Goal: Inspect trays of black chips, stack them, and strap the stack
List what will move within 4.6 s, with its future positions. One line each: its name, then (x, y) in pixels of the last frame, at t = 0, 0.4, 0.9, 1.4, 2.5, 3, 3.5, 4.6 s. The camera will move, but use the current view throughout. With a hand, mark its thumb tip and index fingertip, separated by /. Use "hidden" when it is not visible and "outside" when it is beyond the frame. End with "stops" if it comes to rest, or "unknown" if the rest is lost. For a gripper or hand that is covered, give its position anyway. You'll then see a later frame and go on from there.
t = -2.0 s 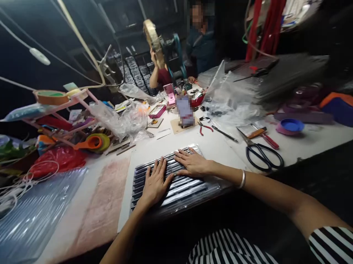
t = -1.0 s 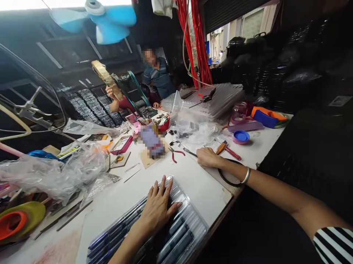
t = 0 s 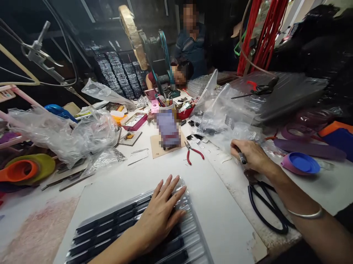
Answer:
black pen: (240, 154) (240, 151) (238, 152) (256, 172) (243, 236) (251, 241) (245, 232) (242, 249)
small white paper label: hidden hidden (210, 148) (201, 195) (213, 204) stops
left hand: (184, 209)/(188, 189) (207, 150)/(207, 155) (211, 147)/(211, 149) (200, 200)/(203, 207) (225, 249)/(216, 208) (218, 235)/(214, 210) (224, 256)/(219, 215) outside/(225, 224)
right hand: (235, 153)/(232, 155) (236, 145)/(235, 149) (234, 144)/(234, 148) (231, 160)/(225, 159) (226, 215)/(215, 206) (226, 217)/(216, 212) (229, 211)/(220, 203) (230, 223)/(217, 210)

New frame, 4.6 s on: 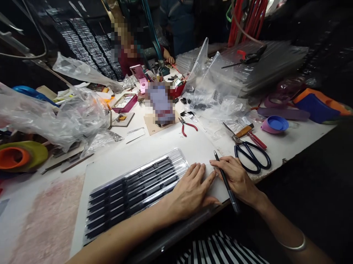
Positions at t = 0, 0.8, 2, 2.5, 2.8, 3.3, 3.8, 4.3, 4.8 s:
black pen: (226, 183) (232, 165) (231, 151) (229, 156) (229, 157) (226, 159) stops
left hand: (219, 206)/(214, 172) (222, 216)/(215, 175) (224, 214)/(217, 177) (228, 229)/(223, 183) stops
right hand: (218, 170)/(208, 162) (209, 154)/(202, 151) (203, 158)/(206, 160) (203, 160)/(206, 164) (202, 160)/(206, 164) (201, 162)/(205, 166) (202, 161)/(206, 166) stops

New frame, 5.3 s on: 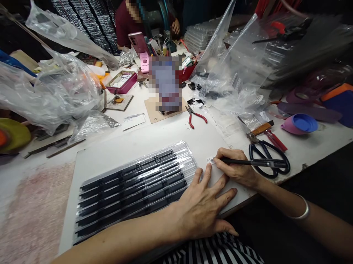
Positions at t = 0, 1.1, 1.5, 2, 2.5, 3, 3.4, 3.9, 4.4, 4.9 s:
black pen: (249, 163) (254, 151) (257, 158) (254, 160) (254, 163) (255, 163) (256, 161) (256, 162) (256, 163) (261, 160)
left hand: (241, 240)/(238, 189) (242, 237)/(235, 183) (244, 228)/(233, 178) unknown
right hand: (215, 158)/(221, 165) (220, 153)/(222, 154) (222, 157)/(225, 163) (220, 158)/(223, 164) (219, 158)/(224, 165) (221, 157)/(226, 164) (221, 156)/(225, 163) (222, 156)/(226, 163) (222, 157)/(227, 164) (225, 155)/(229, 162)

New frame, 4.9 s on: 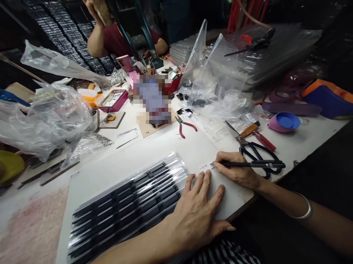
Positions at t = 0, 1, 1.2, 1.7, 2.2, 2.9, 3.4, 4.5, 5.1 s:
black pen: (248, 164) (247, 168) (247, 167) (249, 166) (249, 167) (249, 167) (250, 167) (256, 160) (241, 168)
left hand: (236, 235)/(223, 187) (238, 237)/(223, 185) (237, 237)/(223, 185) (240, 240)/(224, 183) (239, 237)/(224, 183) (240, 238)/(224, 183) (239, 236)/(224, 183) (239, 234)/(225, 184) (240, 260)/(232, 198)
right hand: (215, 162)/(219, 169) (214, 164)/(219, 171) (214, 164)/(219, 172) (215, 162)/(219, 169) (215, 163)/(221, 171) (215, 162)/(221, 169) (216, 162)/(221, 169) (217, 158)/(220, 162) (211, 172)/(214, 177)

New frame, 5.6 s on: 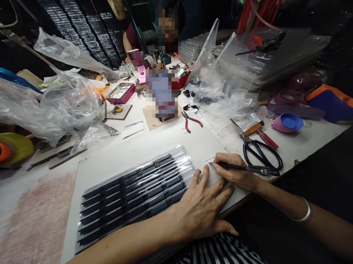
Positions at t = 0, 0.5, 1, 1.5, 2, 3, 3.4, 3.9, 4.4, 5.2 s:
black pen: (245, 168) (245, 169) (246, 170) (246, 170) (247, 170) (247, 170) (251, 161) (249, 166) (248, 166) (250, 162)
left hand: (241, 239)/(235, 188) (244, 242)/(235, 187) (242, 241)/(235, 186) (241, 239)/(235, 186) (241, 238)/(236, 186) (242, 237)/(236, 186) (242, 237)/(233, 182) (240, 234)/(229, 180) (238, 233)/(229, 181) (239, 230)/(229, 181)
right hand: (215, 164)/(218, 170) (214, 164)/(218, 171) (214, 163)/(218, 170) (215, 163)/(219, 170) (215, 164)/(219, 171) (217, 163)/(221, 170) (220, 159)/(224, 164) (218, 161)/(223, 168) (218, 162)/(223, 168) (220, 159)/(225, 165)

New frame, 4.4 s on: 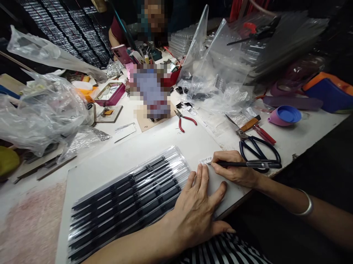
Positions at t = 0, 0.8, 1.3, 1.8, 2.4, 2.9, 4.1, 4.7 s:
black pen: (245, 164) (247, 160) (216, 126) stops
small white paper label: (205, 161) (205, 161) (205, 161) (206, 161) (198, 169) (185, 195) (184, 192) hidden
clear plastic tray lid: (130, 205) (130, 205) (130, 205) (147, 219) (160, 205) (95, 185) (160, 199) (159, 201)
tray of black chips: (130, 208) (130, 208) (130, 208) (147, 225) (157, 218) (155, 219) (155, 219) (158, 210)
left hand: (236, 237)/(226, 182) (236, 235)/(226, 182) (237, 235)/(226, 184) (159, 249)/(153, 210) outside/(97, 258) outside (82, 261)/(80, 234) (97, 227)/(93, 207)
right hand: (213, 163)/(218, 169) (215, 160)/(220, 166) (212, 145)/(211, 145) (211, 159)/(212, 159) (204, 182)/(210, 179) (188, 196)/(193, 197) (208, 166)/(200, 151) (203, 178)/(192, 164)

